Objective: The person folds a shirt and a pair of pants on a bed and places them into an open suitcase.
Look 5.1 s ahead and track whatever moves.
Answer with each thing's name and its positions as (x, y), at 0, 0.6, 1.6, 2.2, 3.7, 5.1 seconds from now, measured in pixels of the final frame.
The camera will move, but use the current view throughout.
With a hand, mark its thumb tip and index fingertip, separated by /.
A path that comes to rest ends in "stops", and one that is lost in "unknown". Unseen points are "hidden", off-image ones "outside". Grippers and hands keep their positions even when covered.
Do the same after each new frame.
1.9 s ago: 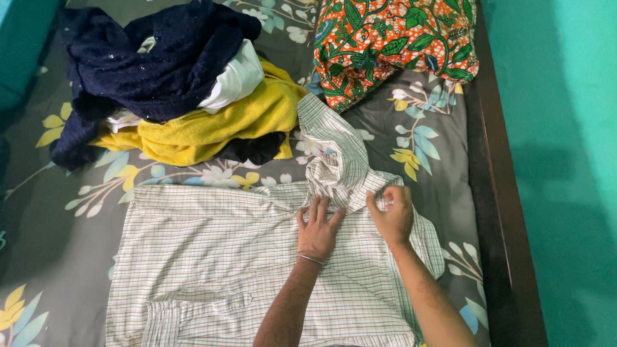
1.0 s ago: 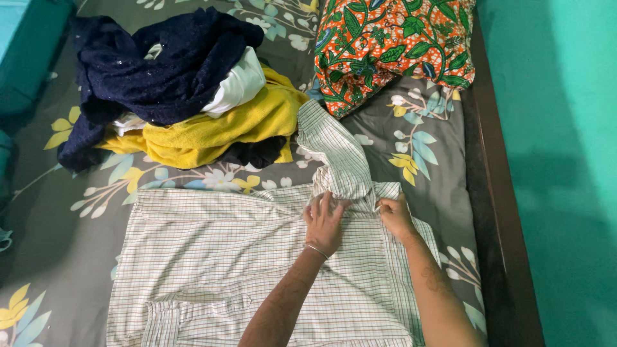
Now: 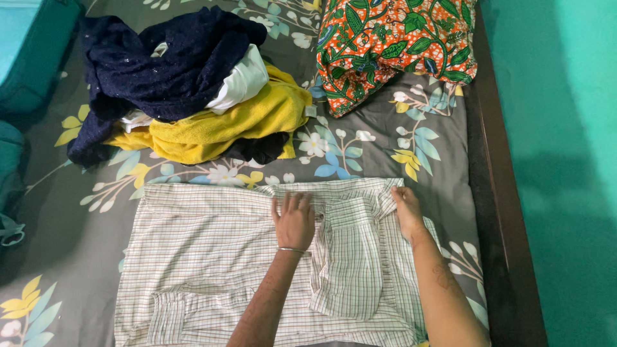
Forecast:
left hand: (312, 206)/(310, 191) (316, 218)/(303, 190) (241, 219)/(245, 195) (168, 212)/(174, 212) (207, 210)/(206, 187) (238, 217)/(221, 185)
right hand: (394, 191)/(392, 195) (386, 194)/(389, 180) (291, 216)/(298, 191) (309, 209)/(300, 185) (212, 226)/(213, 205) (301, 226)/(326, 196)

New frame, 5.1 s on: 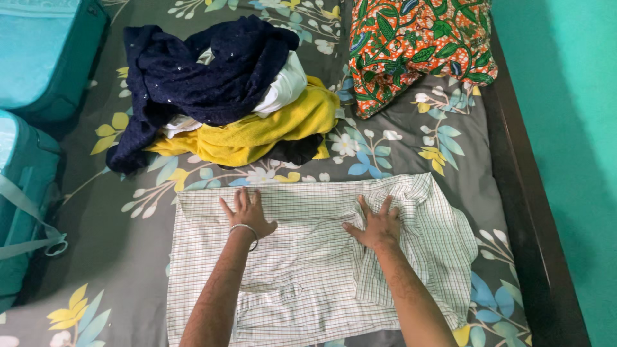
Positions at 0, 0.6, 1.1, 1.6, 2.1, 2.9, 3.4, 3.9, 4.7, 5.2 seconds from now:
white checked long-sleeved shirt: (321, 262) (321, 256) (320, 257) (323, 256) (334, 270) (345, 290) (336, 288) (330, 288) (330, 263) (322, 262)
left hand: (279, 222)/(260, 191) (351, 215)/(356, 188) (364, 225)/(362, 186) (352, 222)/(359, 186) (390, 252)/(368, 211) (430, 330)/(425, 330) (382, 311)/(372, 295) (378, 323)/(382, 310) (354, 306)/(343, 295) (346, 283)/(339, 279)
right hand: (342, 228)/(363, 197) (401, 193)/(407, 188) (428, 184)/(434, 186) (419, 225)/(428, 220) (420, 253)/(418, 243) (443, 299)/(419, 296) (419, 341)/(413, 317) (427, 318)/(411, 305) (408, 297)/(405, 297) (399, 290)/(402, 295)

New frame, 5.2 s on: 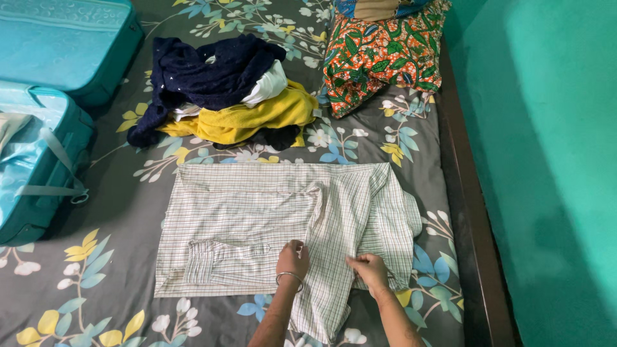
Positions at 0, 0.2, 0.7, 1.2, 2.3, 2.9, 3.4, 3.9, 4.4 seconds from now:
left hand: (306, 247)/(301, 245) (311, 244)/(300, 238) (306, 225)/(300, 223) (303, 221)/(301, 218) (336, 233)/(337, 205) (331, 241)/(336, 211) (313, 196)/(301, 190) (315, 202)/(308, 185) (356, 284)/(339, 259)
right hand: (351, 258)/(355, 264) (358, 239)/(362, 238) (361, 227)/(359, 234) (365, 228)/(373, 227) (361, 216)/(363, 230) (375, 207)/(377, 207) (320, 216)/(322, 200) (322, 234)/(329, 207) (375, 220)/(366, 207)

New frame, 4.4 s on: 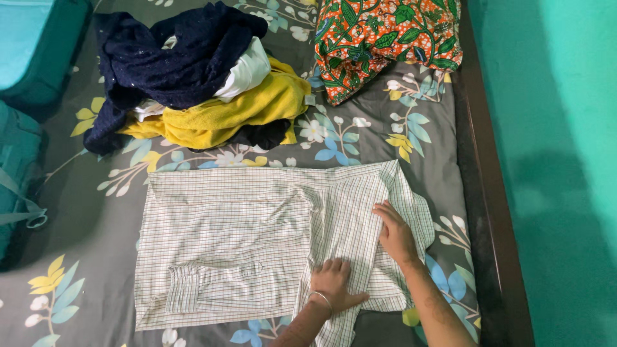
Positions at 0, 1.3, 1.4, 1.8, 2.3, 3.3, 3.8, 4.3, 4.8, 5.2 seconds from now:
white checked long-sleeved shirt: (283, 243) (289, 235) (290, 234) (290, 234) (289, 231) (288, 232) (291, 231) (288, 225) stops
left hand: (365, 297)/(346, 267) (298, 170)/(285, 161) (301, 181)/(281, 168) (274, 195)/(273, 189) (310, 226)/(302, 220) (264, 232)/(255, 199) (202, 202)/(183, 187) (177, 198)/(170, 182) (193, 198)/(185, 207) (177, 194)/(170, 193)
right hand: (385, 224)/(375, 210) (383, 176)/(377, 168) (382, 171)/(379, 164) (369, 176)/(377, 177) (355, 190)/(364, 172) (297, 224)/(303, 183) (280, 196)/(279, 184) (260, 219)/(267, 179) (266, 211)/(251, 187) (248, 219)/(241, 198)

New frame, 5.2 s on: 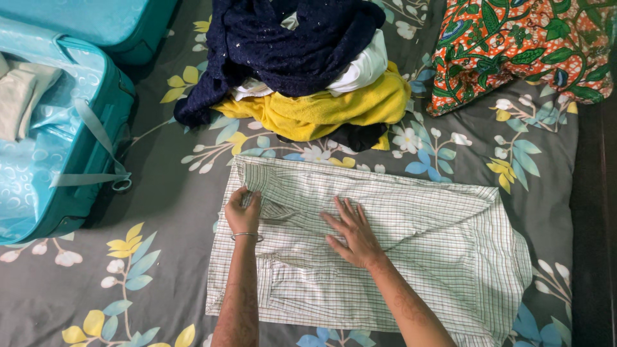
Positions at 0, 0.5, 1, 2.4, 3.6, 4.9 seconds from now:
left hand: (257, 193)/(249, 190) (316, 203)/(311, 186) (387, 230)/(376, 197) (408, 227)/(404, 187) (319, 236)/(301, 208) (293, 202)/(288, 167)
right hand: (328, 235)/(323, 210) (365, 208)/(384, 185) (400, 216)/(421, 194) (394, 222)/(406, 198) (362, 231)/(393, 195) (304, 214)/(306, 182)

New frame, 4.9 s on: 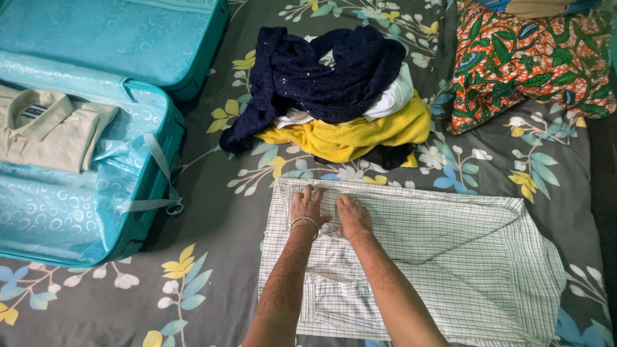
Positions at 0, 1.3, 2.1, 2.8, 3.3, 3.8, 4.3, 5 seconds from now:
left hand: (330, 222)/(323, 189) (303, 282)/(302, 272) (284, 279)/(288, 271) (293, 288)/(278, 278) (292, 291)/(292, 287) (293, 293)/(294, 288) (294, 295)/(295, 292) (298, 286)/(298, 277)
right hand: (340, 233)/(340, 203) (320, 261)/(333, 231) (328, 296)/(328, 276) (300, 279)/(294, 272) (298, 274)/(295, 269) (299, 279)/(295, 275) (296, 275)/(295, 271) (299, 270)/(297, 266)

